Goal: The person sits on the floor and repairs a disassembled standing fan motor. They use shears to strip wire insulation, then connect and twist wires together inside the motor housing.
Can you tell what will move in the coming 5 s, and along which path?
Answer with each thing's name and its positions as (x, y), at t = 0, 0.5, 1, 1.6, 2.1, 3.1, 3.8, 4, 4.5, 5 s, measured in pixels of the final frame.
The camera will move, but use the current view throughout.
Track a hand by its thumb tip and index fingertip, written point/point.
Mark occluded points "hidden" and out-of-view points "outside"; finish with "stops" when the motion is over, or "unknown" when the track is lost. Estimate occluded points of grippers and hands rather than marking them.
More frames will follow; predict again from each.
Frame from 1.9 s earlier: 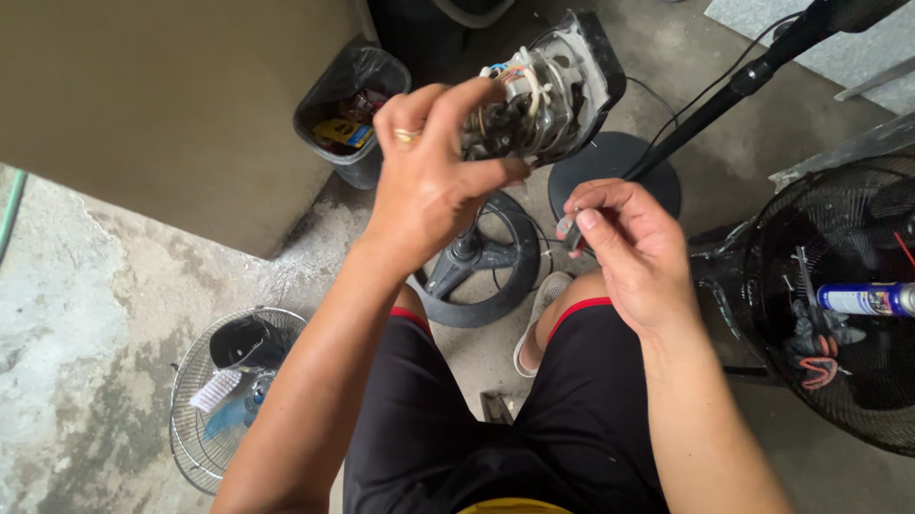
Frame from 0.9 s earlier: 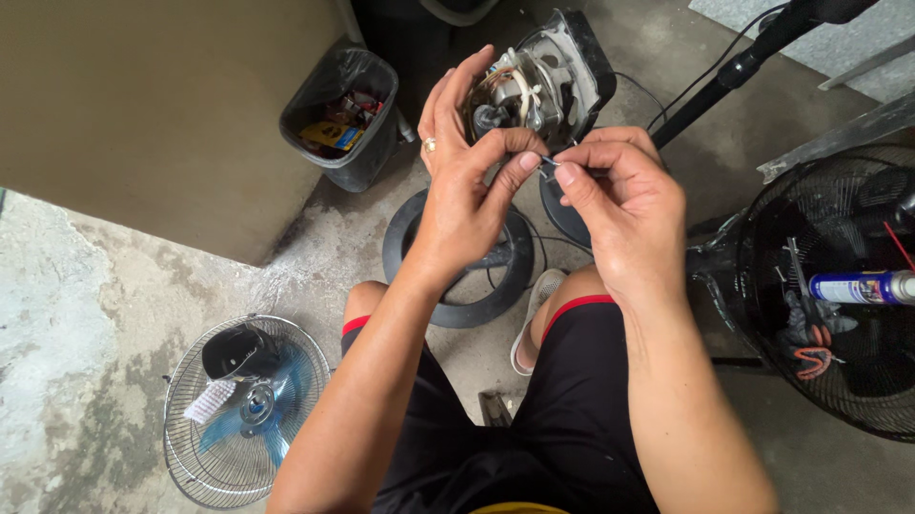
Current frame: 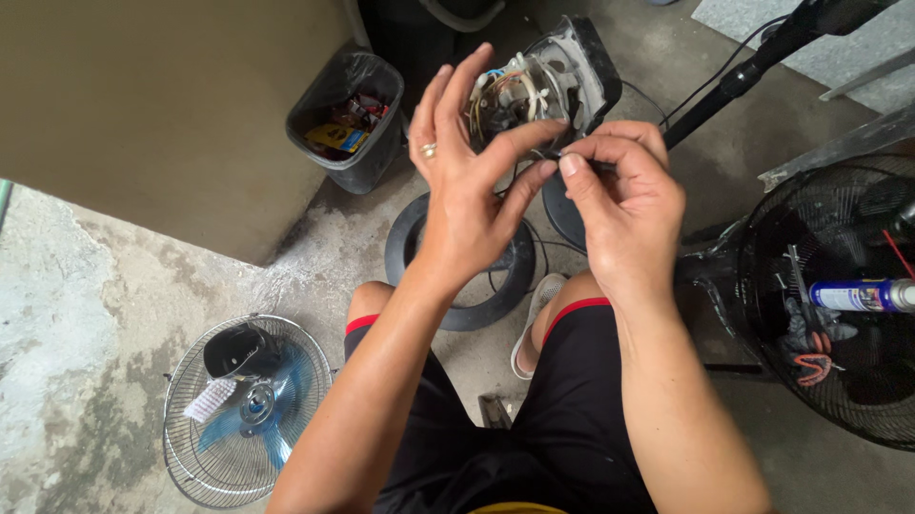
left hand: (553, 166)/(556, 140) (549, 155)/(547, 159) (552, 156)/(550, 153) (561, 161)/(550, 148) (556, 161)/(545, 127) (537, 164)/(549, 146) (557, 152)/(540, 141) (555, 155)/(550, 138) stops
right hand: (566, 161)/(570, 157) (562, 158)/(567, 154) (564, 157)/(568, 155) (565, 157)/(573, 145) (571, 166)/(574, 159) (603, 179)/(641, 143) (600, 173)/(635, 150) (594, 175)/(627, 150) (585, 173)/(615, 150) (581, 173)/(609, 154)

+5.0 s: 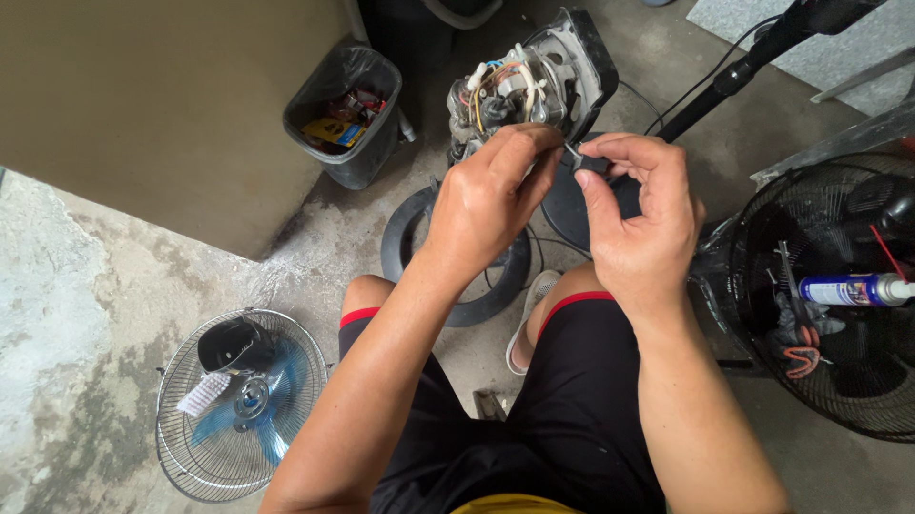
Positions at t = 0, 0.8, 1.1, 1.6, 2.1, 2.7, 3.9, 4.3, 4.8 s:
small black capacitor with wire leads: (592, 167) (561, 161) (562, 161) (560, 161) (558, 163) (557, 162) (557, 168) stops
right hand: (580, 173)/(609, 155) (572, 158)/(572, 143) (572, 155)/(572, 134) (571, 153)/(574, 132) (579, 143)/(565, 134) (576, 145)/(568, 127) (565, 127)/(574, 136) (570, 133)/(572, 144) (570, 151)/(567, 152)

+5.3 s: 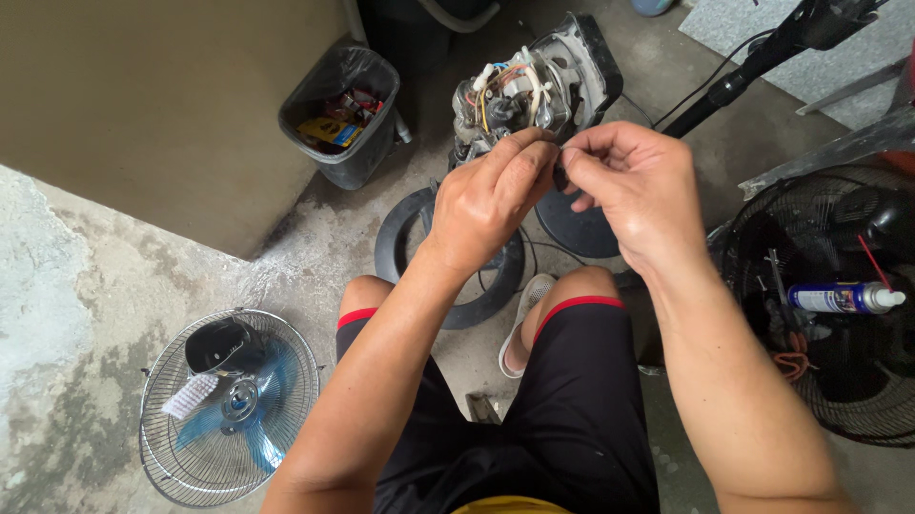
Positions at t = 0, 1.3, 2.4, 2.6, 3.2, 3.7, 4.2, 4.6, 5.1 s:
left hand: (550, 171)/(549, 147) (549, 161)/(541, 133) (546, 159)/(545, 131) (543, 156)/(547, 125) (539, 161)/(541, 131) (532, 162)/(545, 142) (536, 150)/(540, 120) (574, 211)/(535, 166) (563, 190)/(549, 154)
right hand: (569, 152)/(567, 152) (568, 157)/(566, 138) (568, 141)/(555, 135) (569, 142)/(555, 136) (563, 147)/(553, 138) (562, 147)/(555, 139) (570, 143)/(565, 136) (573, 140)/(571, 136) (573, 138)/(577, 134)

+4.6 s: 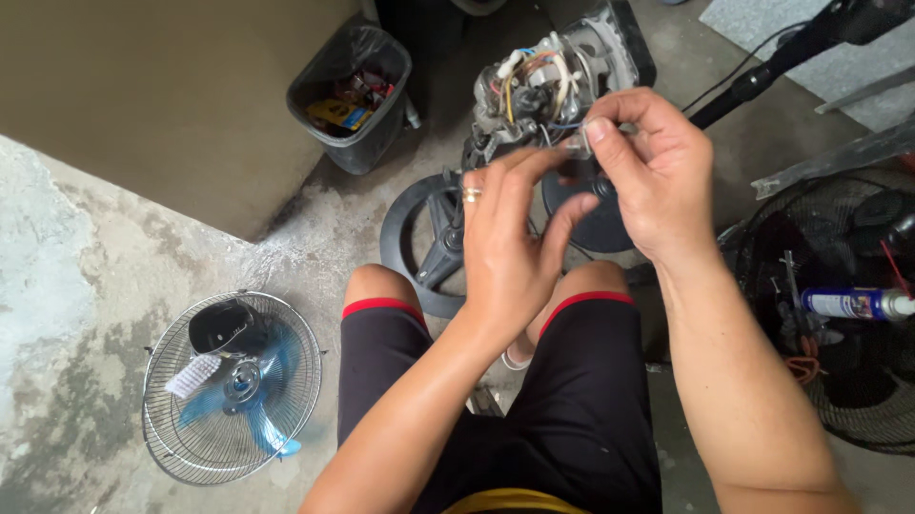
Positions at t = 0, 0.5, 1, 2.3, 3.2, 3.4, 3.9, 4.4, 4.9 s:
left hand: (593, 203)/(556, 155) (582, 181)/(571, 143) (574, 176)/(574, 136) (566, 179)/(568, 139) (572, 178)/(571, 139) (564, 180)/(573, 140) (545, 185)/(565, 151) (541, 187)/(566, 151) (545, 171)/(569, 131)
right hand: (594, 131)/(592, 127) (593, 129)/(598, 125) (595, 126)/(599, 129) (605, 131)/(608, 116) (596, 126)/(598, 120) (588, 133)/(594, 128) (609, 139)/(603, 137) (586, 137)/(592, 127) (590, 125)/(584, 133)

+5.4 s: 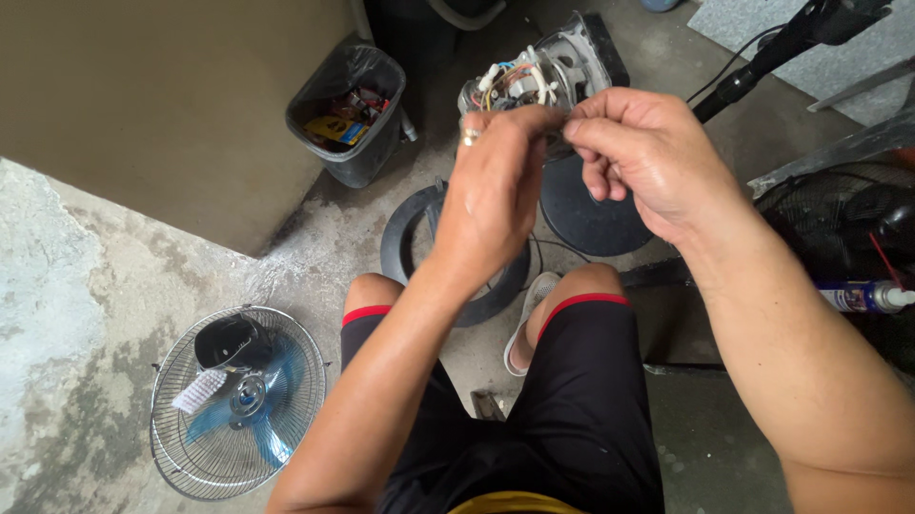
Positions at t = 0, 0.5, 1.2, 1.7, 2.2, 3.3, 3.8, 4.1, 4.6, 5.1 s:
small black capacitor with wire leads: hidden hidden (543, 147) (542, 146) (539, 143) (537, 152) (534, 149) (534, 149) (534, 150) (519, 146)
left hand: (543, 145)/(551, 115) (541, 131)/(530, 80) (539, 129)/(520, 76) (544, 136)/(522, 84) (545, 155)/(532, 105) (549, 149)/(547, 118) (546, 151)/(547, 120) (549, 148)/(548, 123) (548, 150)/(548, 124) (538, 142)/(530, 119)
right hand: (576, 122)/(571, 131) (578, 118)/(567, 116) (563, 148)/(566, 143) (559, 145)/(566, 138) (565, 137)/(573, 132) (565, 140)/(570, 123) (563, 146)/(569, 119) (564, 142)/(569, 124) (565, 141)/(568, 127) (587, 131)/(579, 123)

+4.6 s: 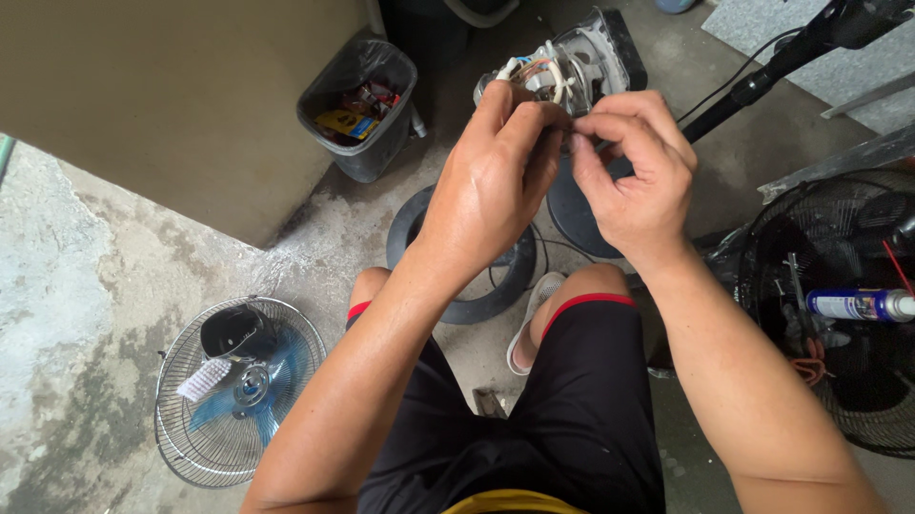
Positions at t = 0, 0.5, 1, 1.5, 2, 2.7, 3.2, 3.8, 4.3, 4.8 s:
small black capacitor with wire leads: (545, 146) (530, 141) (543, 237) (557, 258) (566, 245) (585, 226) (604, 201) (643, 172) stops
left hand: (559, 145)/(560, 119) (550, 137)/(542, 113) (524, 227)/(511, 201) (535, 246)/(540, 206) (535, 238)/(512, 205) (537, 169)/(546, 142) (574, 142)/(571, 127) (576, 154)/(572, 137) (576, 153)/(571, 135) (571, 151)/(567, 131)
right hand: (576, 138)/(579, 123) (598, 128)/(591, 119) (545, 257)/(555, 218) (587, 245)/(577, 227) (579, 261)/(620, 230) (607, 227)/(611, 198) (627, 176)/(621, 151) (604, 150)/(613, 139) (599, 145)/(602, 147) (595, 146)/(602, 141)

